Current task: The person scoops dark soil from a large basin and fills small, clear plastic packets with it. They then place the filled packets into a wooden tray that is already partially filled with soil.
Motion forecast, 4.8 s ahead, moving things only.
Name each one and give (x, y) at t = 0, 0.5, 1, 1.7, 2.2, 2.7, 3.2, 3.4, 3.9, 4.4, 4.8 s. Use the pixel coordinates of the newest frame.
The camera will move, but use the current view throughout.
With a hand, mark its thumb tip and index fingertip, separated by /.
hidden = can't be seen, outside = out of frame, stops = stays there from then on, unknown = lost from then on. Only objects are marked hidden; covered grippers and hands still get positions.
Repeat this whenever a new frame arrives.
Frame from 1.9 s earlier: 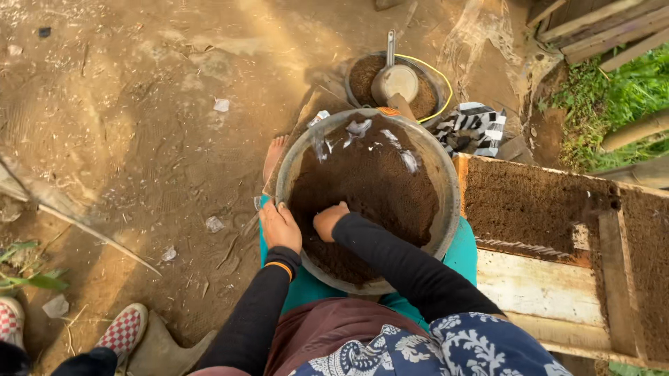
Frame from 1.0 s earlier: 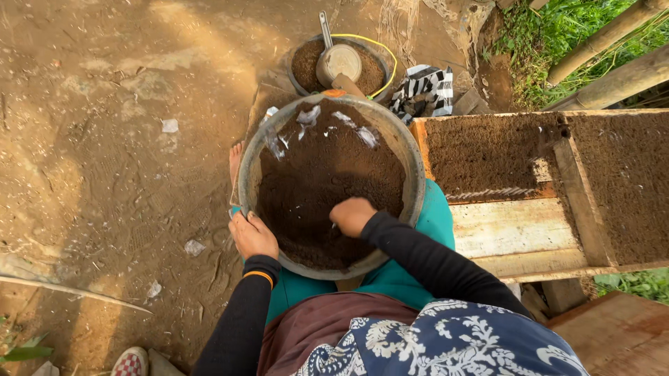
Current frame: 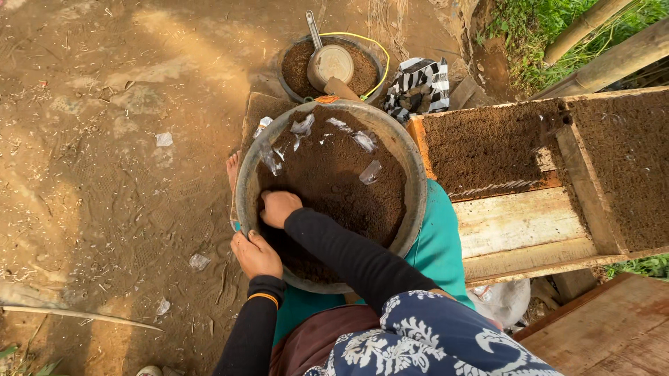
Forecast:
large grey basin of soil: (331, 195) (331, 189) (327, 187) (325, 188) (319, 191) (313, 188) (314, 188) (313, 187) (314, 187) (319, 189) (329, 192)
small clear plastic packet: hidden hidden hidden hidden hidden hidden hidden hidden hidden (365, 166) (361, 203)
left hand: (252, 236)/(243, 236) (251, 232)/(245, 232) (247, 233)/(238, 232) (249, 234)/(242, 233) (244, 234)/(233, 233) (239, 233)/(231, 233) (239, 233)/(231, 232) (239, 232)/(230, 232) (239, 232)/(230, 231) (250, 233)/(236, 232) (351, 210)/(346, 201)
right hand: (265, 218)/(268, 212) (344, 237)/(339, 229) (313, 267)/(301, 261) (295, 257)/(294, 258) (368, 179)/(375, 161) (386, 165)/(387, 155) (389, 192)/(379, 172) (392, 168)/(390, 164) (362, 219)/(356, 217) (366, 175)/(367, 178) (357, 214)/(352, 209)

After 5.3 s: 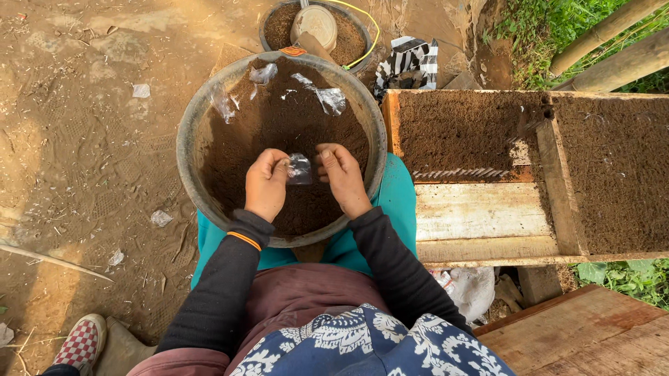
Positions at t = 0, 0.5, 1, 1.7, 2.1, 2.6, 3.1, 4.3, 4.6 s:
small clear plastic packet: (299, 169) (299, 167) (297, 178) (301, 179) (295, 175) (304, 191) (258, 180) (298, 178) (303, 181)
small clear plastic packet: hidden hidden (312, 159) (317, 165) (344, 131) stops
left hand: (285, 167)/(290, 167) (294, 178)/(294, 178) (296, 187)/(296, 186) (297, 190)/(301, 189) (299, 186)/(302, 194) (299, 191)/(300, 182) (249, 176)/(260, 168) (300, 189)/(307, 188) (296, 181)/(301, 172)
right hand: (319, 157)/(314, 158) (309, 167)/(310, 173) (324, 166)/(323, 172) (329, 163)/(314, 175) (302, 190)/(304, 186) (306, 204)/(304, 198) (309, 200)/(304, 182) (321, 185)/(310, 182) (313, 199)/(311, 197)

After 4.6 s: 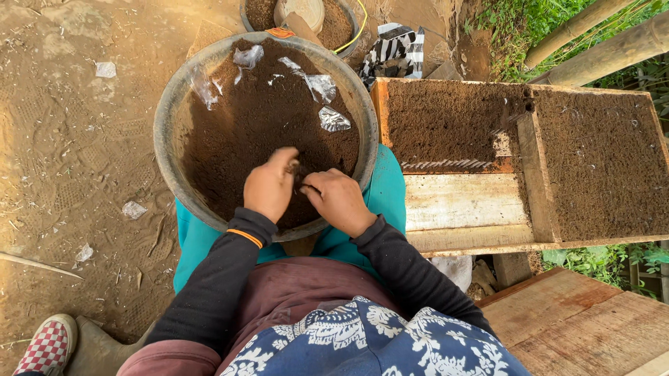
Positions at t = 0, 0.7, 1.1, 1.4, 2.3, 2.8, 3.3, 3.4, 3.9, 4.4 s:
small clear plastic packet: (294, 171) (264, 169) (277, 171) (273, 171) (271, 171) (359, 158) (409, 170) (407, 167) hidden hidden
small clear plastic packet: (333, 119) (333, 119) (333, 119) (333, 119) (333, 119) (333, 119) (333, 119) (333, 119) (331, 120) (294, 155)
left hand: (287, 171)/(292, 162) (248, 146)/(262, 160) (251, 161)/(270, 166) (254, 156)/(271, 158) (241, 155)/(264, 162) (247, 147)/(274, 160) (260, 157)/(264, 170) (257, 160)/(262, 167) (258, 160)/(266, 168) (250, 152)/(258, 159)
right hand: (305, 191)/(304, 189) (285, 184)/(282, 172) (296, 132)/(303, 120) (294, 171)/(279, 160) (282, 142)/(286, 130) (350, 164)/(359, 151) (411, 176)/(412, 175) (403, 176)/(405, 172) (351, 132)/(350, 131) (301, 162)/(304, 160)

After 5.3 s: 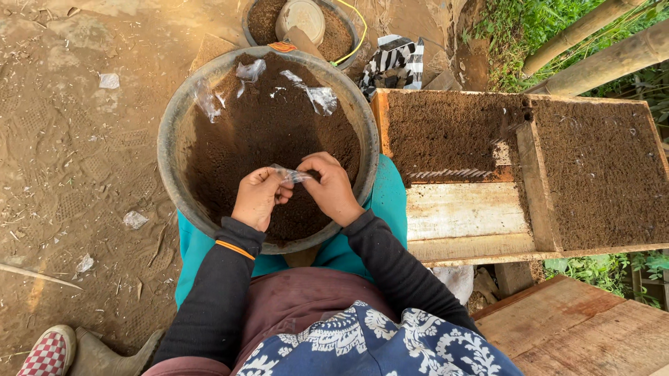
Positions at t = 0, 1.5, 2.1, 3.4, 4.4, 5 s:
small clear plastic packet: (291, 175) (288, 176) (288, 189) (269, 185) (270, 185) (358, 153)
left hand: (287, 179)/(288, 178) (287, 185)/(292, 185) (267, 165)/(283, 175) (245, 170)/(262, 178) (238, 174)/(261, 174) (254, 168)/(268, 179)
right hand: (301, 181)/(299, 175) (305, 161)/(300, 145) (297, 201)/(290, 193) (291, 185)/(273, 181) (278, 156)/(284, 144) (359, 169)/(368, 157)

